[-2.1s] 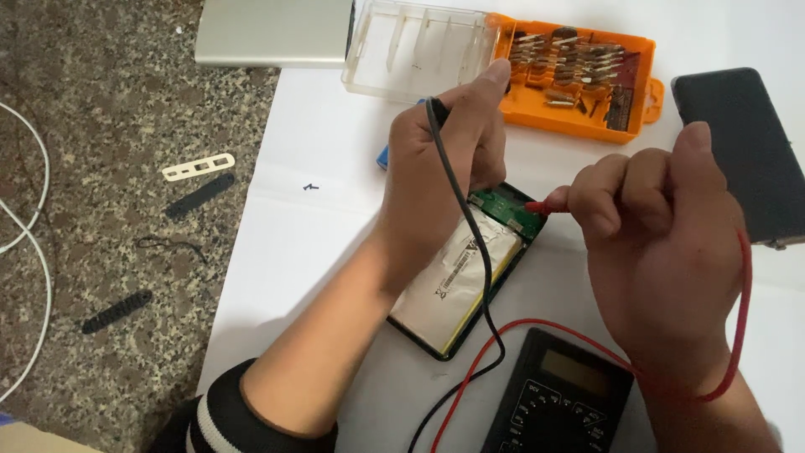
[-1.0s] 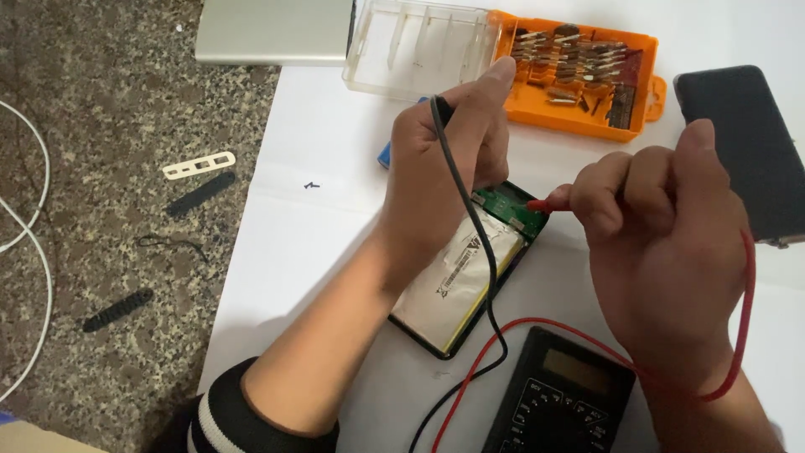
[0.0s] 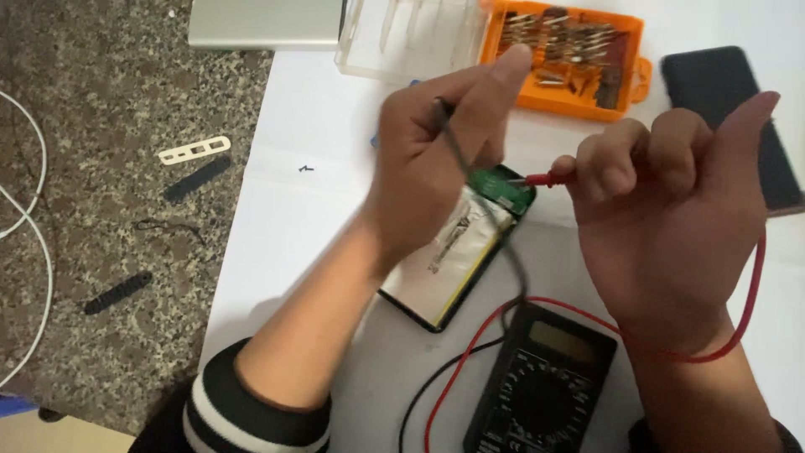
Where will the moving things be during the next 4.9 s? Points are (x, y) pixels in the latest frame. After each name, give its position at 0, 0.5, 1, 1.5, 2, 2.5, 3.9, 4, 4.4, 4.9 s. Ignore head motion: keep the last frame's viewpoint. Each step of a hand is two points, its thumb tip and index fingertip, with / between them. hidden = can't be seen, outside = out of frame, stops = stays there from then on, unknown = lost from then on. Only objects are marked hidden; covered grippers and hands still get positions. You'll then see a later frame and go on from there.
red multimeter probe: (563, 177) (496, 256) (426, 291) (419, 290) (427, 257) (611, 170) (554, 198) (554, 198) (551, 202) (553, 206)
black multimeter probe: (443, 116) hidden hidden hidden hidden (325, 177) (393, 117) (395, 116) (400, 114) (412, 122)
black digital multimeter: (541, 390) (562, 427) (550, 428) (546, 430) (548, 431) (548, 388) stops
left hand: (511, 72)/(473, 163) outside/(535, 444) (512, 430)/(558, 426) (489, 441)/(556, 431) (508, 430)/(561, 430) (364, 85)/(381, 201) (431, 35)/(417, 135) (432, 35)/(414, 134) (436, 36)/(423, 137) (454, 53)/(436, 143)
right hand: (759, 103)/(672, 195) (566, 165)/(514, 240) (435, 296)/(428, 278) (424, 296)/(410, 273) (455, 256)/(437, 203) (751, 110)/(642, 114) (757, 114)/(653, 214) (754, 114)/(652, 215) (719, 120)/(648, 222) (704, 120)/(651, 213)

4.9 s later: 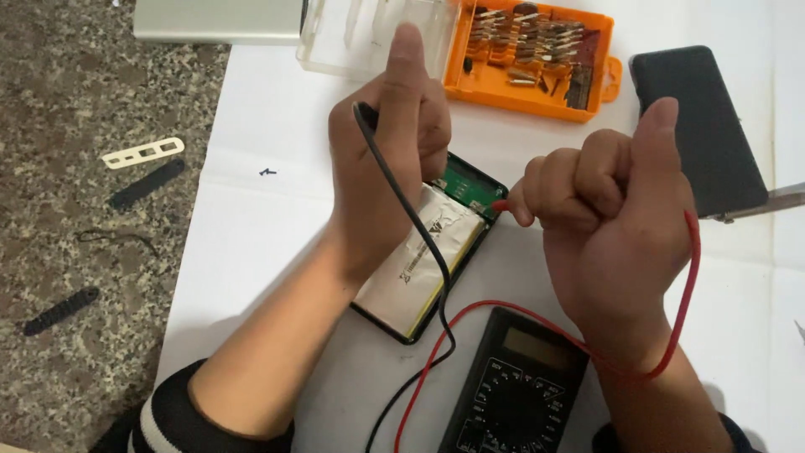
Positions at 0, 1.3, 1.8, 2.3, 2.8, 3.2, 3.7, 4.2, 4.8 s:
right hand: (668, 116)/(616, 212) (660, 101)/(619, 204) (658, 104)/(617, 206) (654, 104)/(617, 208) (653, 104)/(620, 207) (657, 103)/(615, 207) (661, 109)/(617, 217) (665, 116)/(618, 218) (679, 123)/(618, 218)

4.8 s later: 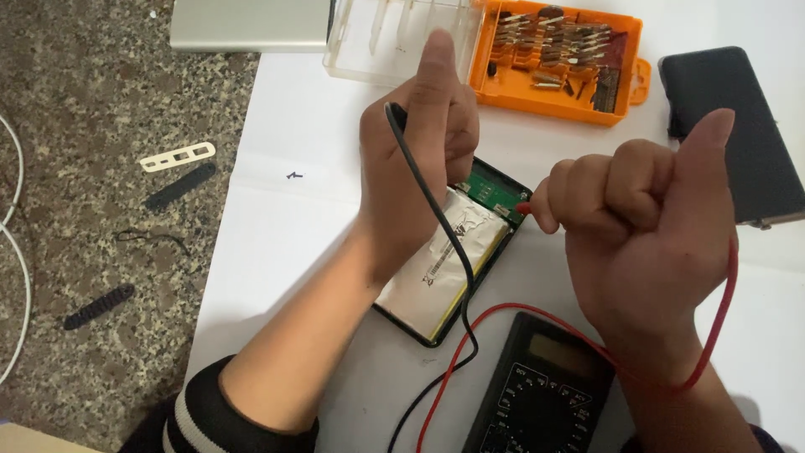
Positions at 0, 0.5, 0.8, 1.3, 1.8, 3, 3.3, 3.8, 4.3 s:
right hand: (719, 127)/(650, 224) (710, 132)/(643, 225) (706, 131)/(642, 222) (687, 126)/(641, 225) (687, 128)/(645, 223) (683, 129)/(644, 225) (683, 131)/(641, 225) (684, 133)/(644, 224) (689, 134)/(642, 222)

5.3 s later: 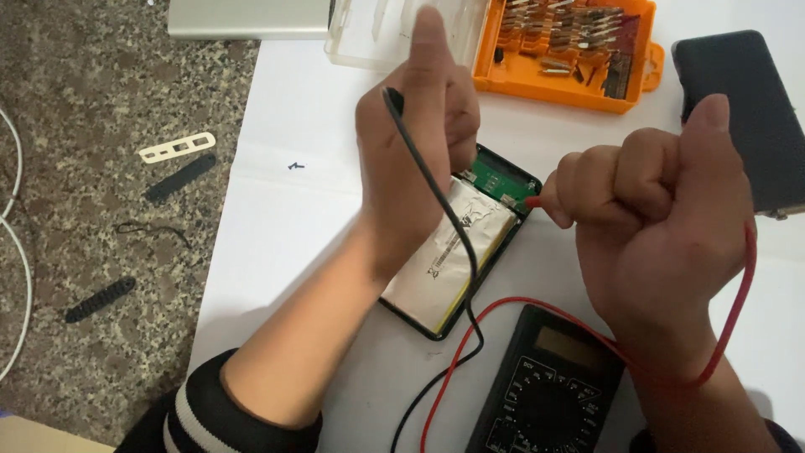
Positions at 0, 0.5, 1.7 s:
left hand: (428, 30)/(427, 132) (410, 27)/(409, 122) (407, 28)/(406, 121)

